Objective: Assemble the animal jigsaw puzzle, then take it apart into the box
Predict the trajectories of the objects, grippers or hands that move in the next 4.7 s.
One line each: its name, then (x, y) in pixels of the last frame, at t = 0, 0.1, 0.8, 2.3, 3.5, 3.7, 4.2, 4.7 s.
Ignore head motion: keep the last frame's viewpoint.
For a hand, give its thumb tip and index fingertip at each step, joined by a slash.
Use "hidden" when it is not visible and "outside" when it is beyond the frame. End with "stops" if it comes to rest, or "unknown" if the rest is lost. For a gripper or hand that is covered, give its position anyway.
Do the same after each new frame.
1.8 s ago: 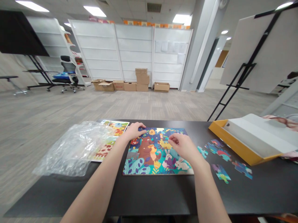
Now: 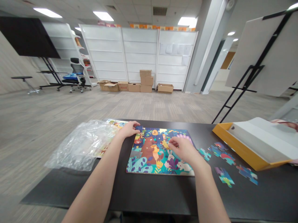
navy puzzle piece with red-orange animal: (220, 146) (220, 146) (220, 146) (220, 146) (221, 147) (219, 146) (205, 134) (156, 139)
left hand: (140, 132)/(140, 126) (139, 132)/(139, 126) (142, 131)/(143, 125) (143, 129)/(144, 128) (145, 126)/(144, 126) (145, 126)/(144, 126) (151, 121)/(149, 120) (154, 138)/(155, 133)
right hand: (170, 145)/(169, 147) (170, 145)/(169, 147) (170, 146)/(169, 147) (170, 145)/(169, 147) (219, 148)/(221, 147) (219, 148)/(221, 149) (206, 136)/(209, 132) (160, 138)/(163, 136)

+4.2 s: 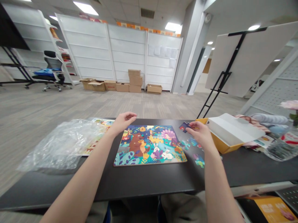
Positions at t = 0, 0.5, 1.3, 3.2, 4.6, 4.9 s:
navy puzzle piece with red-orange animal: (184, 127) (143, 133) (126, 135) (126, 135) hidden (126, 136)
red and teal puzzle piece: (200, 146) (200, 146) (200, 146) (202, 147) (152, 131) (129, 123)
left hand: (138, 118)/(137, 117) (141, 132)/(142, 129) (124, 132)/(127, 128) (128, 131)/(128, 130) (149, 135)/(150, 129) (131, 125)/(129, 122)
right hand: (185, 129)/(188, 126) (147, 133)/(150, 131) (150, 136)/(151, 135) (199, 146)/(204, 141) (159, 131)/(158, 131) (166, 129)/(166, 129)

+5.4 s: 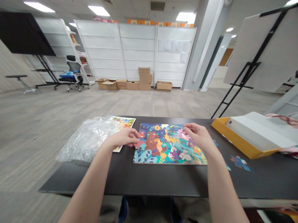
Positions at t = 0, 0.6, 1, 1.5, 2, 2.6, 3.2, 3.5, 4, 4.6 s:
purple and green puzzle piece: (228, 167) (228, 167) (228, 167) (228, 167) (228, 167) (228, 167) (224, 162) (225, 162) (201, 145) (196, 147)
left hand: (142, 142)/(139, 139) (141, 145)/(137, 143) (142, 144)/(137, 142) (144, 148)/(138, 144) (142, 140)/(135, 144) (146, 143)/(135, 146) (148, 144)/(135, 145) (149, 143)/(135, 144) (147, 143)/(135, 145) (146, 143)/(134, 145)
right hand: (183, 129)/(183, 129) (182, 130)/(182, 130) (181, 131)/(181, 131) (182, 132)/(181, 132) (185, 132)/(184, 132) (213, 140)/(213, 139) (220, 166)/(221, 159) (222, 166)/(224, 159) (201, 144)/(203, 141) (199, 147)/(197, 144)

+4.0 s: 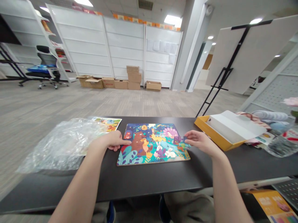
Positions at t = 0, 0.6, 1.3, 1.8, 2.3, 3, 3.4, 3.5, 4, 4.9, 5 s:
turquoise patterned puzzle piece: hidden hidden hidden hidden (188, 142) (187, 135) (162, 133) (158, 131) (159, 132) (154, 129) (157, 130)
left hand: (132, 144)/(120, 147) (131, 144)/(119, 147) (132, 144)/(119, 147) (132, 144)/(119, 147) (133, 144)/(120, 146) (130, 138)/(121, 142) (153, 134)/(152, 132) (155, 134)/(154, 130) (154, 132)/(156, 131) (150, 127)/(155, 124) (153, 130)/(158, 126)
right hand: (184, 142)/(186, 138) (182, 144)/(181, 141) (180, 145)/(179, 142) (179, 148)/(177, 146) (189, 145)/(190, 141) (188, 134)/(189, 133) (164, 132)/(167, 131) (160, 130)/(164, 130) (163, 131)/(162, 131) (175, 130)/(174, 129) (174, 130)/(173, 130)

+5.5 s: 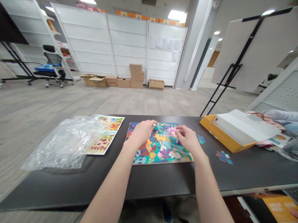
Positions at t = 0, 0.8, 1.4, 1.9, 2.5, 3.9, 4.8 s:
turquoise patterned puzzle piece: (158, 128) (148, 113) (154, 126) (160, 130) (165, 132) (167, 135) (171, 139)
left hand: (153, 127)/(158, 125) (142, 115)/(144, 110) (149, 126)/(153, 123) (155, 128)/(161, 127) (158, 129)/(166, 131) (162, 133)/(168, 130) (164, 140)/(164, 139)
right hand: (176, 131)/(175, 131) (175, 132)/(174, 131) (174, 133)/(173, 133) (172, 133)/(170, 133) (174, 132)/(171, 132) (171, 134)/(167, 132) (176, 133)/(173, 133)

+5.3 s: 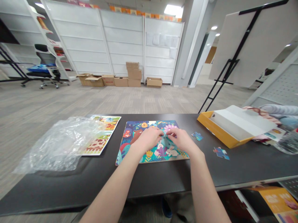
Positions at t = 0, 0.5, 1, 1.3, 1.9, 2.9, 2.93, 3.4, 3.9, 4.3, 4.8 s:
blue and green puzzle piece: (197, 136) (197, 136) (197, 136) (197, 136) (197, 136) (197, 136) (197, 136) (197, 135) (198, 135) (182, 128) (157, 130)
left hand: (161, 137)/(163, 137) (161, 137)/(162, 137) (160, 138)/(161, 136) (159, 137)/(161, 136) (159, 137)/(161, 137) (160, 138)/(165, 140) (160, 138)/(165, 140) (159, 138)/(164, 140) (151, 127)/(155, 126) (151, 127)/(154, 125) (153, 133)/(157, 131)
right hand: (170, 136)/(166, 136) (171, 138)/(164, 139) (170, 138)/(164, 138) (171, 138)/(164, 137) (171, 138)/(166, 139) (171, 139)/(166, 140) (171, 139)/(166, 140) (183, 133)/(182, 132) (197, 137)/(201, 132) (184, 129)/(184, 126) (161, 133)/(160, 131)

